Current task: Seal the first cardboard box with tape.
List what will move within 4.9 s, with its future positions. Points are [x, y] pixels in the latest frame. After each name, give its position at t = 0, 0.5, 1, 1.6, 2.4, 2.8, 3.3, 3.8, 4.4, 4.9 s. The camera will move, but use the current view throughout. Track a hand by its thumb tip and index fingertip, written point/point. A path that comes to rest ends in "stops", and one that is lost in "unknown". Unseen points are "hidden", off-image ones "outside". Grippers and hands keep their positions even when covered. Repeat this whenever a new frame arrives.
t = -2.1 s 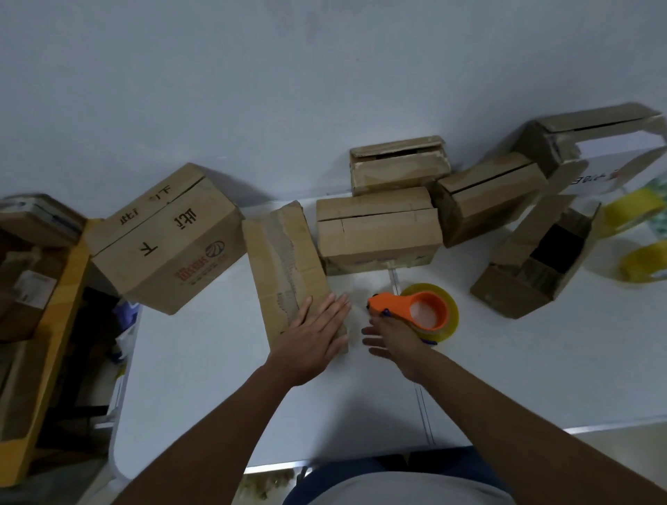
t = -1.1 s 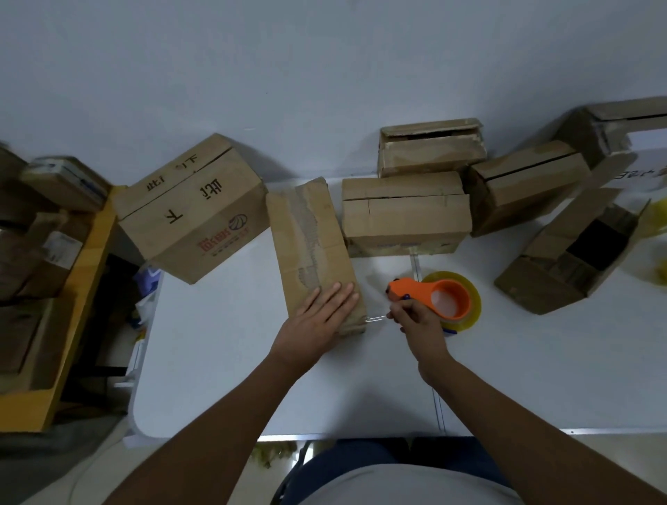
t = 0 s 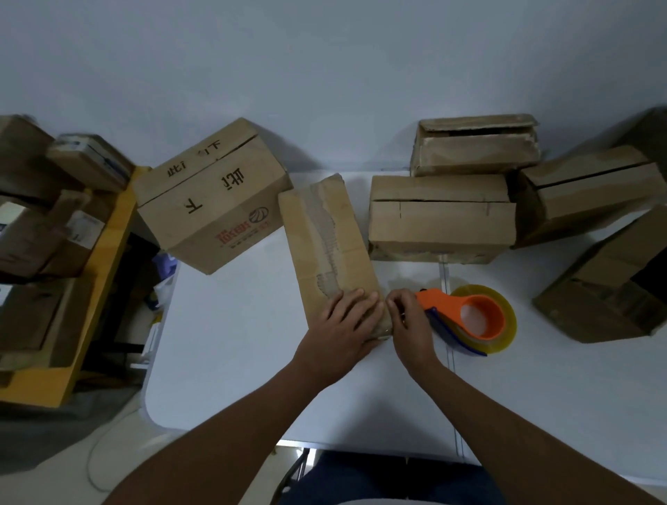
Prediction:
long narrow cardboard box: [330, 253] [330, 253] [330, 253] [330, 253] [330, 253] [330, 253] [330, 253] [330, 253] [306, 282] [297, 306]
left hand: [375, 338]/[376, 303] [375, 339]/[375, 303] [372, 340]/[374, 302] [278, 343]/[301, 352] [301, 338]/[306, 341] [306, 330]/[307, 328] [311, 367]/[310, 328] [330, 354]/[310, 319] [348, 312]/[305, 256] [257, 322]/[292, 277]
right hand: [391, 303]/[387, 310] [403, 316]/[397, 301] [372, 340]/[382, 312] [322, 354]/[311, 316] [323, 352]/[315, 314] [322, 352]/[315, 312] [320, 352]/[314, 313] [319, 354]/[309, 314] [351, 321]/[349, 308] [366, 289]/[375, 264]

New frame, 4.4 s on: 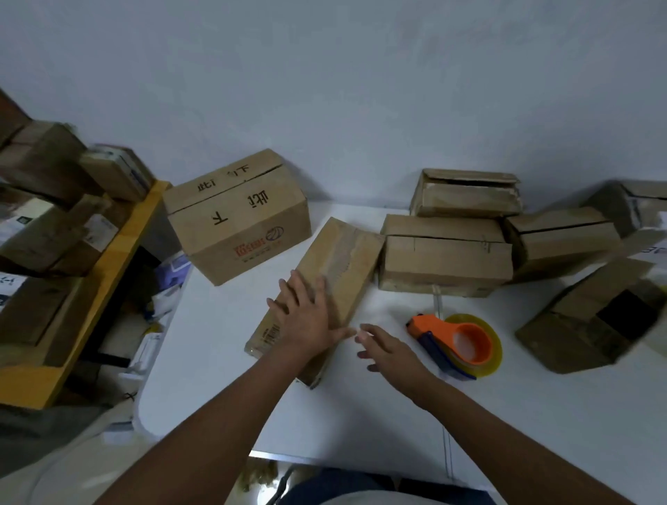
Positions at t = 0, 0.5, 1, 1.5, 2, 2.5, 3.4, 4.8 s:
long narrow cardboard box: [318, 297] [310, 317] [351, 310] [344, 285] [344, 276] stops
orange and blue tape dispenser: [456, 344] [456, 344] [456, 344] [456, 344] [455, 339] [446, 338] [443, 349] [466, 345]
left hand: [355, 327]/[319, 273] [271, 330]/[309, 289] [346, 334]/[355, 301] [359, 357]/[346, 306] [365, 345]/[362, 302] [375, 342]/[370, 297] [403, 328]/[410, 330] [303, 327]/[308, 334]
right hand: [360, 333]/[357, 323] [376, 305]/[382, 285] [397, 338]/[392, 328] [383, 330]/[378, 310] [441, 351]/[453, 350] [466, 339]/[457, 337] [460, 333]/[455, 332] [453, 328]/[458, 318]

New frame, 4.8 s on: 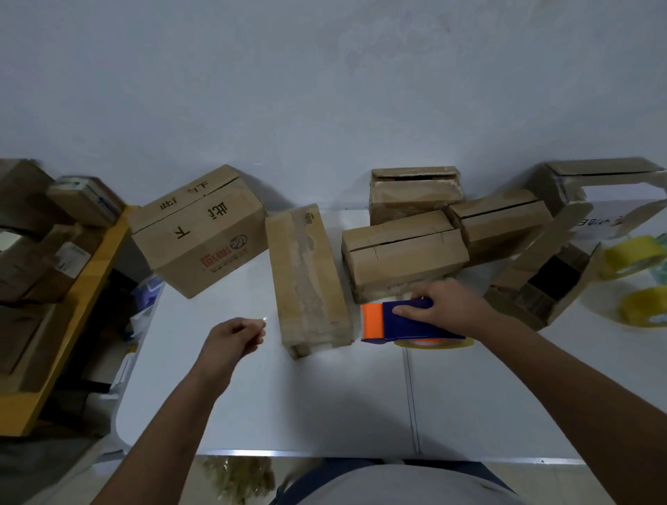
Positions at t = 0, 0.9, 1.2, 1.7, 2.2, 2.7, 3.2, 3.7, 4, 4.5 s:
orange and blue tape dispenser: [413, 323] [399, 309] [390, 314] [384, 318] [386, 321] [392, 325] [416, 322] [393, 329] [427, 320] [429, 326]
left hand: [262, 322]/[268, 329] [286, 330]/[272, 340] [278, 329]/[264, 337] [263, 322]/[255, 332] [302, 348]/[307, 320] [345, 313]/[352, 289] [344, 318]/[350, 289] [345, 318]/[350, 290] [343, 321]/[349, 293] [326, 299]/[338, 286]
right hand: [393, 306]/[403, 299] [380, 297]/[401, 290] [371, 300]/[397, 299] [365, 305]/[387, 303] [370, 304]/[390, 309] [377, 309]/[394, 312] [402, 306]/[424, 310] [387, 317]/[404, 314] [413, 301]/[429, 307] [397, 312]/[393, 308]

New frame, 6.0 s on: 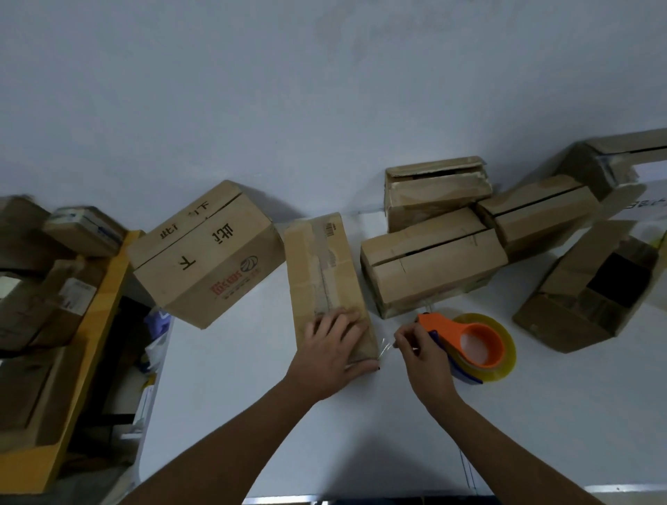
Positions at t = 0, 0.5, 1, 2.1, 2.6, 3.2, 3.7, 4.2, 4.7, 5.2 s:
left hand: [376, 362]/[361, 326] [365, 363]/[361, 325] [363, 363]/[360, 324] [284, 375]/[295, 380] [288, 368]/[297, 378] [282, 369]/[292, 364] [311, 377]/[306, 347] [323, 378]/[295, 330] [323, 362]/[317, 334] [248, 294]/[232, 259]
right hand: [398, 338]/[396, 343] [377, 330]/[373, 336] [381, 334]/[373, 323] [316, 373]/[313, 333] [320, 372]/[314, 332] [320, 371]/[313, 330] [321, 371]/[315, 330] [324, 369]/[312, 327] [350, 369]/[352, 312] [362, 356]/[358, 302]

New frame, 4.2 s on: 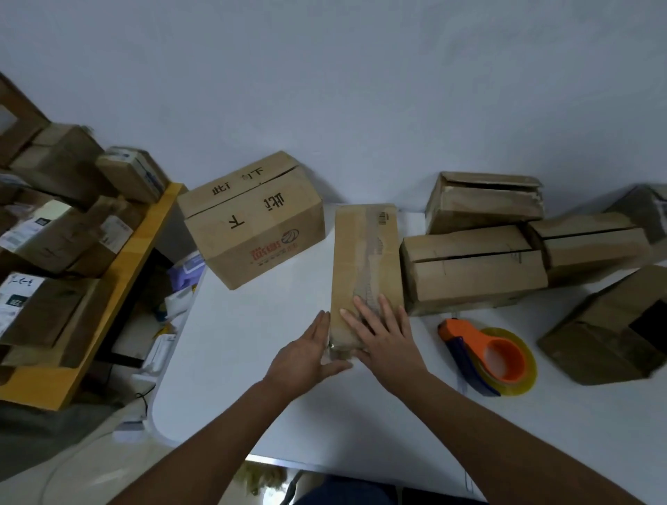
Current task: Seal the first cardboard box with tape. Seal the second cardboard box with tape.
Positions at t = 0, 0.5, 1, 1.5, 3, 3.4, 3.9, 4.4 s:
long narrow cardboard box: [367, 278] [366, 287] [361, 286] [354, 282] [320, 214] stops
cardboard box with black Chinese characters and red logo: [252, 219] [252, 219] [252, 219] [240, 218] [208, 156] [271, 211] [296, 232] [368, 309]
left hand: [351, 358]/[329, 308] [356, 342]/[353, 316] [290, 264]/[282, 227] [257, 252]/[253, 213] [235, 214]/[225, 158] [285, 242]/[294, 207] [233, 197]/[223, 170] [299, 269]/[303, 247]
right hand: [350, 351]/[346, 308] [381, 355]/[390, 302] [392, 346]/[396, 293] [335, 323]/[375, 277] [340, 155]/[331, 159] [347, 192]/[356, 180] [388, 212]/[396, 203] [464, 326]/[467, 311]

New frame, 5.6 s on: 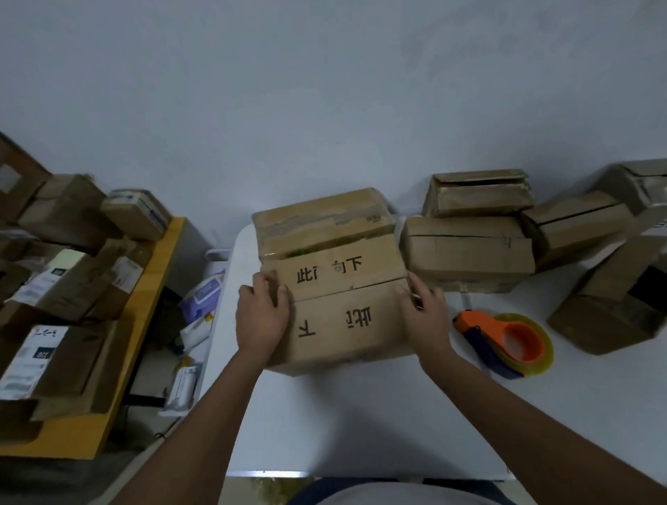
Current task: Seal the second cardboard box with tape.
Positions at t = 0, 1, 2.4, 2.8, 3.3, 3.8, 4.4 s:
orange and blue tape dispenser: [507, 343] [509, 336] [400, 288] [401, 286] [390, 293] [385, 298] [382, 298]
cardboard box with black Chinese characters and red logo: [337, 305] [367, 331] stops
left hand: [281, 285]/[271, 282] [367, 326]/[374, 303] [358, 258]/[364, 262] [352, 262]/[364, 267] [310, 276]/[316, 282] [267, 299]/[269, 303] [285, 316]/[290, 317]
right hand: [401, 286]/[408, 270] [489, 349]/[499, 350] [403, 261]/[405, 274] [405, 262]/[406, 275] [377, 269]/[381, 273] [362, 278]/[391, 282] [363, 279]/[395, 285]

